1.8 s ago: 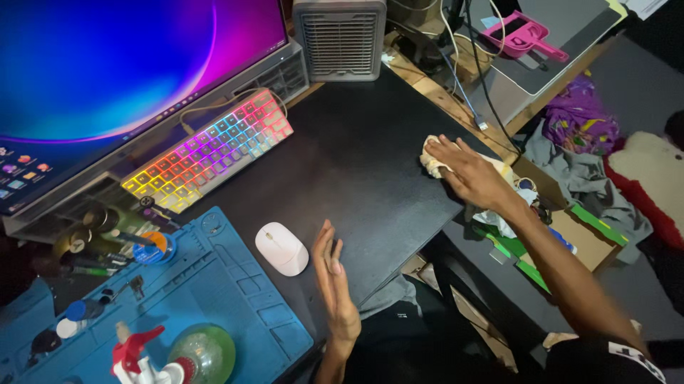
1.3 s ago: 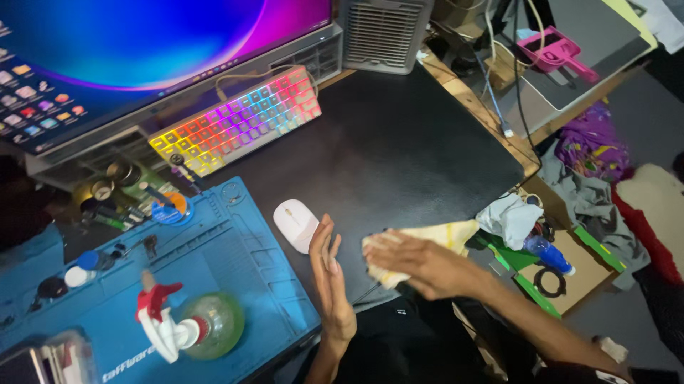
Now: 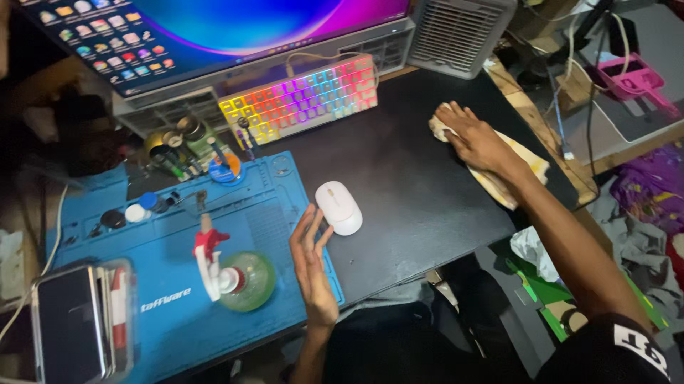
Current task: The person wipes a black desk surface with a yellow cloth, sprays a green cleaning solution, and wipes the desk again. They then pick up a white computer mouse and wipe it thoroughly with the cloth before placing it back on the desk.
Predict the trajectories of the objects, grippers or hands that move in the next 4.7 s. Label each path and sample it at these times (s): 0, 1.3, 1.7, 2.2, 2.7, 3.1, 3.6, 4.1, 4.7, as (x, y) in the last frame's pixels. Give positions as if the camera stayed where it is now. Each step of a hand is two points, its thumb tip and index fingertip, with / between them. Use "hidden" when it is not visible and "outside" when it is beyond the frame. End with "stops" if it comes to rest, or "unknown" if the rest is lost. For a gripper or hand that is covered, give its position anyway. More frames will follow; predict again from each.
yellow checked cloth: (494, 158) (478, 175) (473, 185) (441, 216) (466, 202) (451, 212) stops
white computer mouse: (339, 208) (340, 202) (370, 221) stops
left hand: (309, 251)/(307, 214) (364, 220)/(329, 186) (387, 247)/(356, 202) (384, 249)/(351, 205) (383, 244)/(370, 209) stops
right hand: (443, 134)/(433, 108) (437, 169)/(412, 143) (434, 195)/(417, 168) (404, 240)/(373, 220) (429, 204)/(408, 185) (411, 224)/(382, 210) (417, 219)/(389, 203) stops

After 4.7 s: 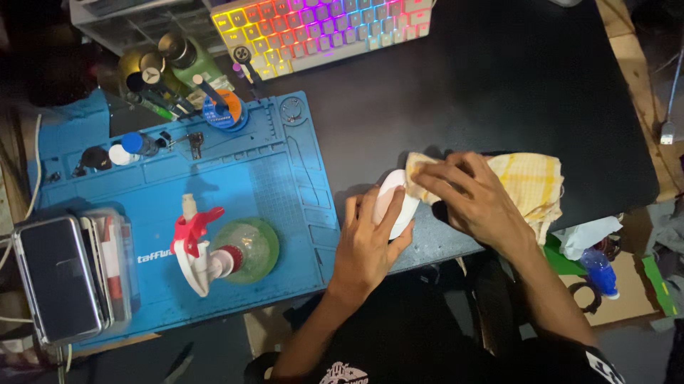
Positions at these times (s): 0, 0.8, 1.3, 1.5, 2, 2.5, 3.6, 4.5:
yellow checked cloth: (498, 190) (488, 166) (456, 179) (453, 180) (455, 179) (424, 209) (414, 200) (414, 200)
white computer mouse: (397, 203) (395, 205) (373, 195) (382, 204) (380, 203) (359, 207) (346, 220) (339, 210)
green spray bottle with red and white trigger: (237, 252) (237, 252) (237, 252) (237, 252) (237, 252) (237, 252) (417, 143) (496, 203)
left hand: (412, 229)/(402, 190) (403, 231)/(375, 183) (399, 221)/(374, 180) (384, 199)/(376, 181) (382, 202)/(377, 179) (356, 195)/(356, 177) (351, 212)/(347, 191) (340, 199)/(341, 184)
right hand: (445, 198)/(419, 180) (507, 141)/(489, 121) (447, 168)/(435, 156) (460, 157)/(451, 151) (480, 162)/(457, 136) (416, 222)/(388, 167) (438, 80)/(377, 64) (470, 165)/(436, 175)

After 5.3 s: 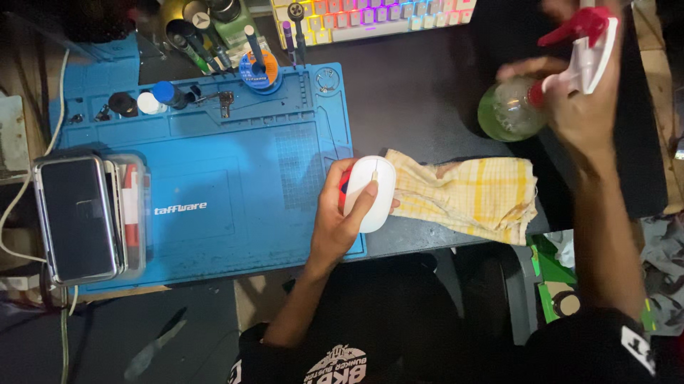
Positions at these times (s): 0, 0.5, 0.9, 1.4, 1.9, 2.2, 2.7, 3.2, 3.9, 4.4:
yellow checked cloth: (465, 195) (466, 192) (450, 181) (433, 192) (432, 199) (431, 204) (428, 202) (429, 200) (442, 211) (446, 215)
white computer mouse: (369, 194) (375, 197) (374, 193) (377, 191) (378, 191) (381, 191) (386, 190) (387, 194) (391, 197) (396, 197)
left hand: (375, 187)/(370, 167) (381, 192)/(375, 166) (383, 188)/(374, 164) (388, 186)/(377, 160) (389, 188)/(378, 163) (392, 189)/(378, 160) (398, 195)/(384, 159) (401, 197)/(391, 159) (405, 198)/(395, 162) (408, 200)/(398, 162)
right hand: (559, 81)/(573, 18) (406, 182)/(409, 145) (433, 168)/(438, 154) (425, 176)/(426, 157) (421, 193)/(420, 163) (426, 183)/(435, 165) (419, 192)/(413, 174) (418, 191)/(420, 171) (417, 198)/(420, 180) (422, 195)/(425, 181)

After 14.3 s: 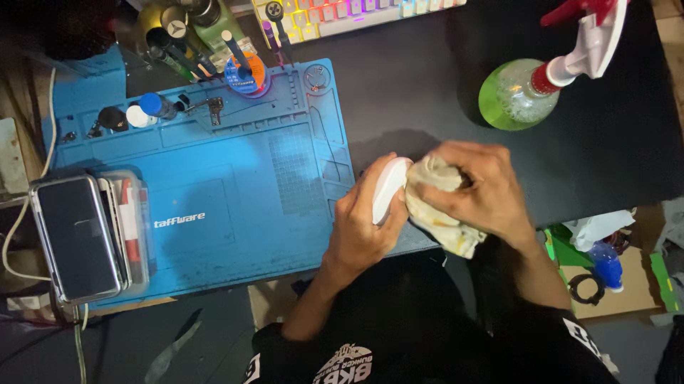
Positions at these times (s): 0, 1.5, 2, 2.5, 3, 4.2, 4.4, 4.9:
yellow checked cloth: (441, 205) (458, 216) (448, 221) (444, 222) stops
left hand: (401, 193)/(390, 156) (404, 203)/(398, 171) stops
right hand: (414, 192)/(420, 172) (436, 200)/(440, 192) (426, 207)/(430, 196) (422, 204)/(423, 190) (424, 203)/(425, 190) (420, 202)/(423, 189) stops

